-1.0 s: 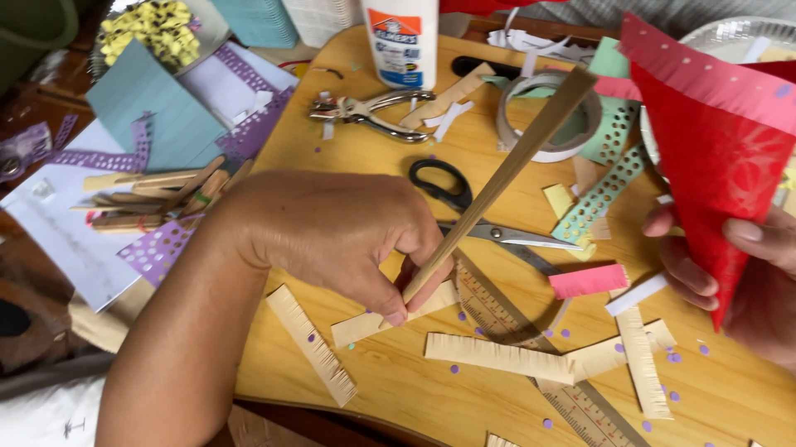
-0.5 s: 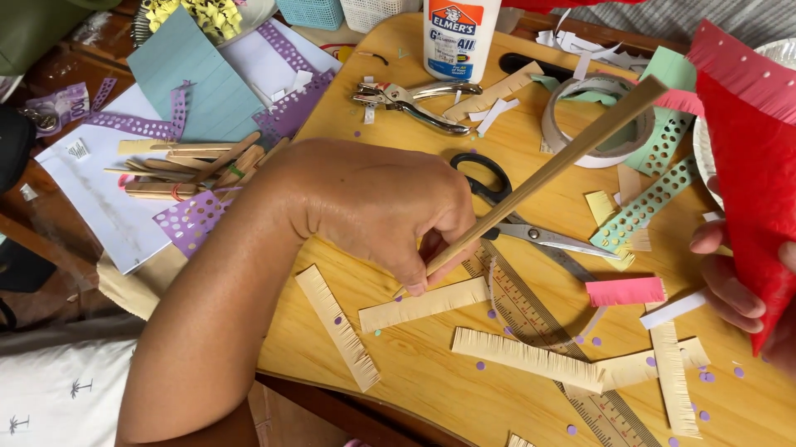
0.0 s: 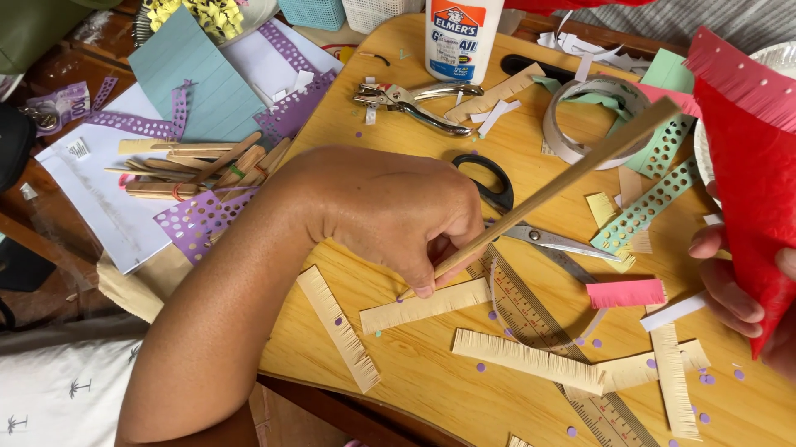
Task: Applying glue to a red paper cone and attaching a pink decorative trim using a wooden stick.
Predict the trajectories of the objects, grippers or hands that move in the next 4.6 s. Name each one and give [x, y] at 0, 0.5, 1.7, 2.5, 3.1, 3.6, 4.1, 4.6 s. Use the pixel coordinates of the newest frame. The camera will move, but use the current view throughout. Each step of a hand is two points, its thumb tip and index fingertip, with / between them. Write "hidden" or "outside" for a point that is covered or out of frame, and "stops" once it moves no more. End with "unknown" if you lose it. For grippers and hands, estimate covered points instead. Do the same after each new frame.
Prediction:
long wooden stick: [542, 195] [359, 194] [540, 297] [620, 315] [611, 320] [463, 49] [540, 173] [540, 165]
red paper cone with pink trim: [752, 180] [701, 216] [670, 220] [668, 224] [666, 221] [687, 221] [702, 224] [702, 225]
small purple paper dot: [399, 299] hidden [718, 184] [735, 184] [749, 188] [673, 181] [693, 178] [690, 181]
left hand: [414, 289]/[412, 270] [647, 212]/[642, 188] [673, 218]/[658, 229] [685, 245]/[665, 259] [682, 259]/[674, 260] [576, 223]/[576, 215] [501, 302]/[499, 305] [508, 306]/[500, 299]
right hand: [778, 265]/[704, 260] [699, 285]/[668, 274] [664, 306]/[640, 281] [664, 311]/[638, 270] [662, 310]/[633, 282] [682, 297]/[652, 283] [689, 300]/[672, 282] [686, 300]/[667, 285]

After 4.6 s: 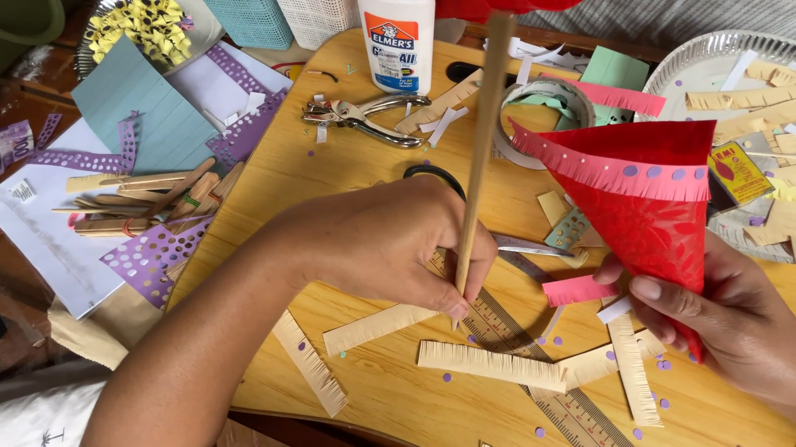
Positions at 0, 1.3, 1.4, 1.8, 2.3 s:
long wooden stick: [479, 170] [500, 172] [500, 174] [450, 139] [489, 176]
left hand: [462, 312]/[452, 306] [474, 297]/[471, 303] [474, 296]/[471, 302] [501, 268]/[492, 257] [486, 319]/[471, 312]
right hand: [639, 286]/[622, 272] [638, 286]/[616, 272] [639, 286]/[615, 272] [635, 287]/[606, 276] [638, 286]/[612, 274]

